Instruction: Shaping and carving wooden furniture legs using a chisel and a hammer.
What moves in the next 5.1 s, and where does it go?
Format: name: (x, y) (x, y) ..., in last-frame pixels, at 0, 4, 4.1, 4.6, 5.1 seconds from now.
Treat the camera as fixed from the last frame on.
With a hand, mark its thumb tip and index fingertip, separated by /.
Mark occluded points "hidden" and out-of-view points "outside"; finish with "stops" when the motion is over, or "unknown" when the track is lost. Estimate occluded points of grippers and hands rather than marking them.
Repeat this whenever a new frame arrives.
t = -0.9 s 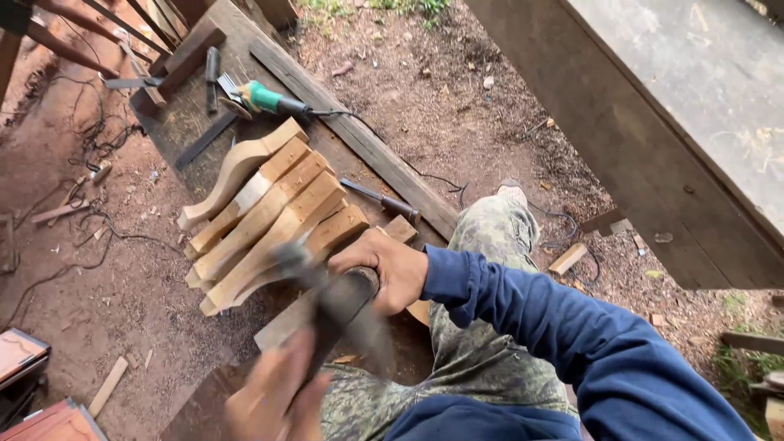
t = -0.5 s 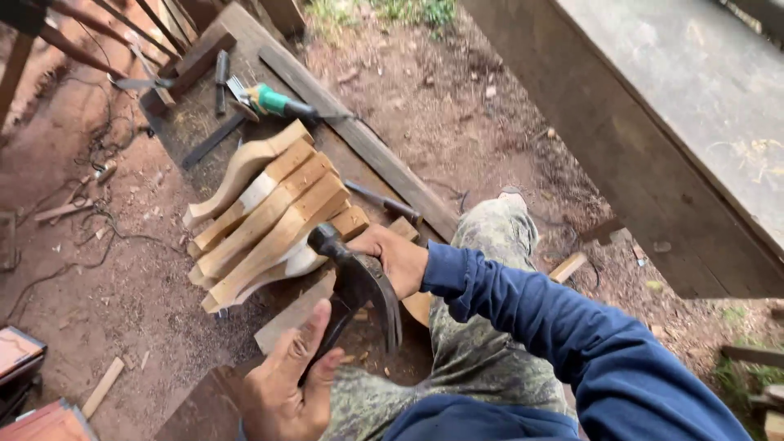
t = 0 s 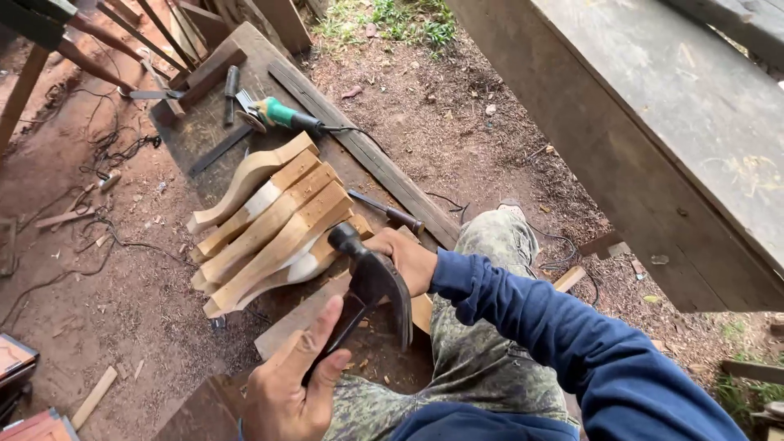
claw hammer: (361, 294) (315, 277) (312, 269) (250, 291) (294, 302)
left hand: (344, 349)/(332, 297) (315, 361)/(295, 310) (315, 311)/(297, 256) (310, 309)/(294, 266) (302, 351)/(290, 317)
right hand: (367, 294)/(366, 276) (340, 276)/(330, 254) (342, 284)/(334, 260) (346, 278)/(338, 259) (348, 281)/(336, 262)

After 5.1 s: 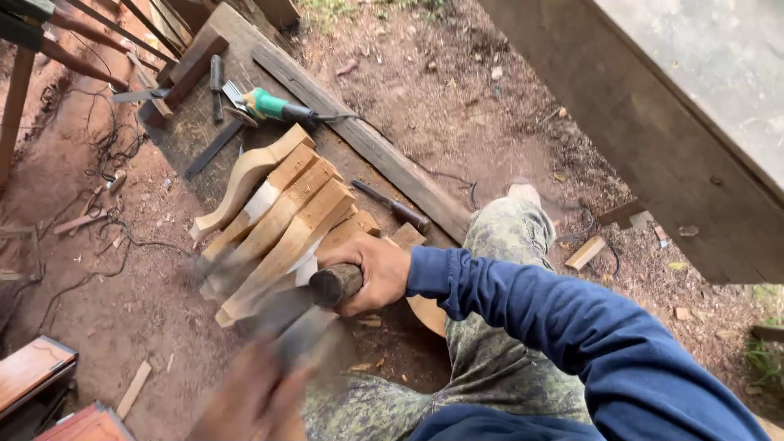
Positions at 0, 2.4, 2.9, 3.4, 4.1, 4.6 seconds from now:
claw hammer: (284, 337) hidden hidden hidden (319, 336) (290, 372)
wide chisel with dark handle and red band: (337, 283) (398, 244) (396, 250) (382, 264) (378, 271) (396, 266)
right hand: (339, 313)/(325, 294) (382, 238)/(398, 238) (381, 247)/(398, 243) (355, 278)/(371, 273) (356, 280)/(371, 264) (372, 279)/(385, 271)

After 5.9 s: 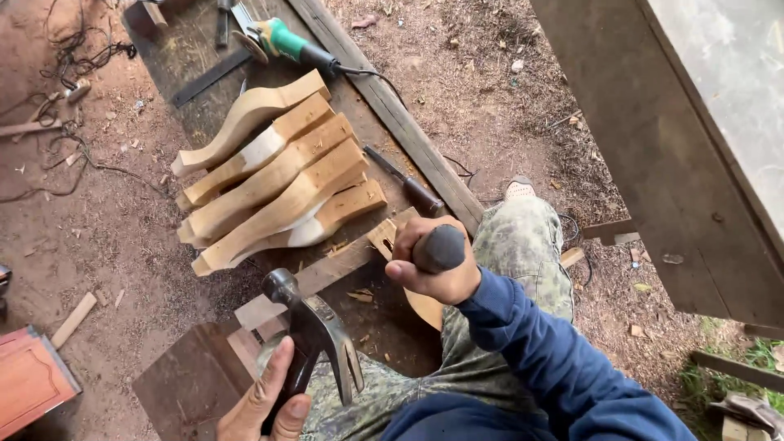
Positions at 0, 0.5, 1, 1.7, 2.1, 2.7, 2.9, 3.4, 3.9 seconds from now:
claw hammer: (306, 343) (315, 336) (329, 327) (344, 318) (338, 316) (334, 313) (374, 294) (398, 287) (341, 312)
wide chisel with dark handle and red band: (430, 251) (431, 259) (431, 253) (421, 243) (413, 230) (422, 257) (425, 266) (429, 243) (433, 223)
left hand: (299, 382)/(285, 343) (308, 383)/(294, 339) (320, 380)/(308, 330) (333, 378)/(323, 325) (329, 375)/(318, 322) (326, 377)/(312, 316) (349, 364)/(341, 298) (357, 367)/(366, 305) (325, 378)/(320, 325)
right hand: (392, 267)/(410, 265) (390, 278)/(408, 269) (392, 274)/(408, 267) (383, 267)/(401, 259) (376, 257)/(396, 248) (385, 278)/(401, 268) (397, 288)/(404, 271) (400, 300)/(396, 272) (403, 264)/(409, 253)

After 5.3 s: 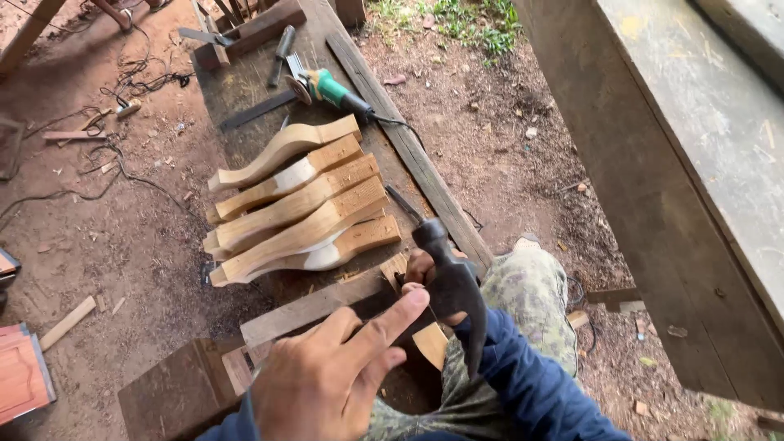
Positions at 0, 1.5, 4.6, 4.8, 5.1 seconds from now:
claw hammer: (439, 298) outside hidden (305, 368) (370, 292)
wide chisel with dark handle and red band: hidden (358, 316) (365, 330) stops
narrow chisel with brown wooden handle: (405, 206) (405, 206) (399, 235) (398, 254) hidden
left hand: (399, 358)/(416, 290) outside unknown
right hand: (410, 277)/(418, 277) (331, 384)/(304, 387) (364, 240)/(381, 238) (363, 259)/(378, 253) (374, 264)/(389, 262)

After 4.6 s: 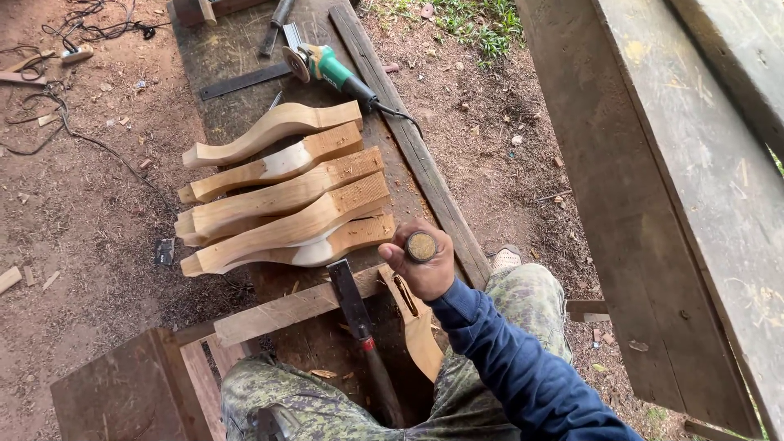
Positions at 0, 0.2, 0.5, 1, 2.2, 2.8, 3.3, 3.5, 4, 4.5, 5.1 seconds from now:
claw hammer: hidden (296, 387) (404, 314) (400, 305) (321, 355) (331, 364) (331, 363) (331, 363) (334, 360) (328, 345) (373, 297)
narrow chisel with brown wooden handle: (418, 249) (416, 269) hidden hidden (430, 298) (414, 261) (399, 248) (402, 246) (400, 247) (392, 267) hidden
right hand: (383, 250)/(400, 250) (380, 271)/(395, 266) (383, 276)/(399, 275) (386, 276)/(392, 263) (396, 301)/(413, 304) (393, 281)/(396, 260) (366, 271)/(381, 260) (367, 264)/(383, 261) (367, 259)/(384, 259) (361, 280)/(377, 279) (370, 272)/(377, 255)

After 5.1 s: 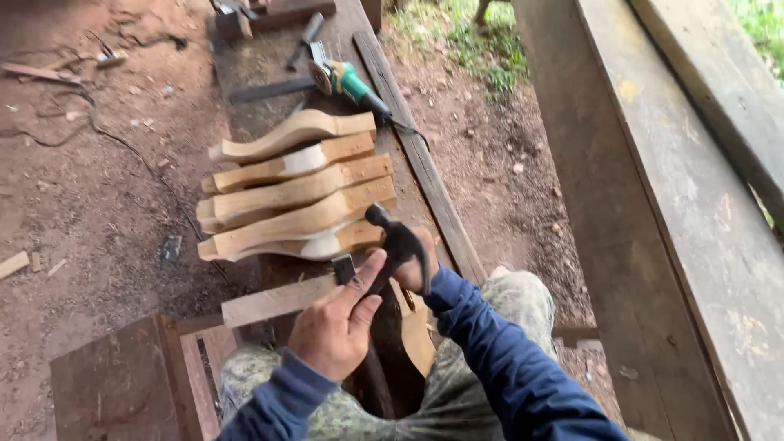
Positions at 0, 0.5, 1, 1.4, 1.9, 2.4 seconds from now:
claw hammer: (390, 260) (397, 251) (362, 238) (331, 252) (335, 314) (329, 276)
narrow chisel with brown wooden handle: hidden hidden hidden (400, 238) (432, 319) (407, 241)
left hand: (373, 304)/(370, 257) (379, 292)/(381, 244) (344, 307)/(339, 242) (332, 314)/(305, 249) (348, 347)/(342, 325) (334, 320)/(310, 274)
right hand: (383, 258)/(389, 243) (385, 253)/(391, 242) (380, 250)/(388, 241) (370, 251)/(381, 247) (409, 334)/(426, 333) (375, 248)/(390, 250)

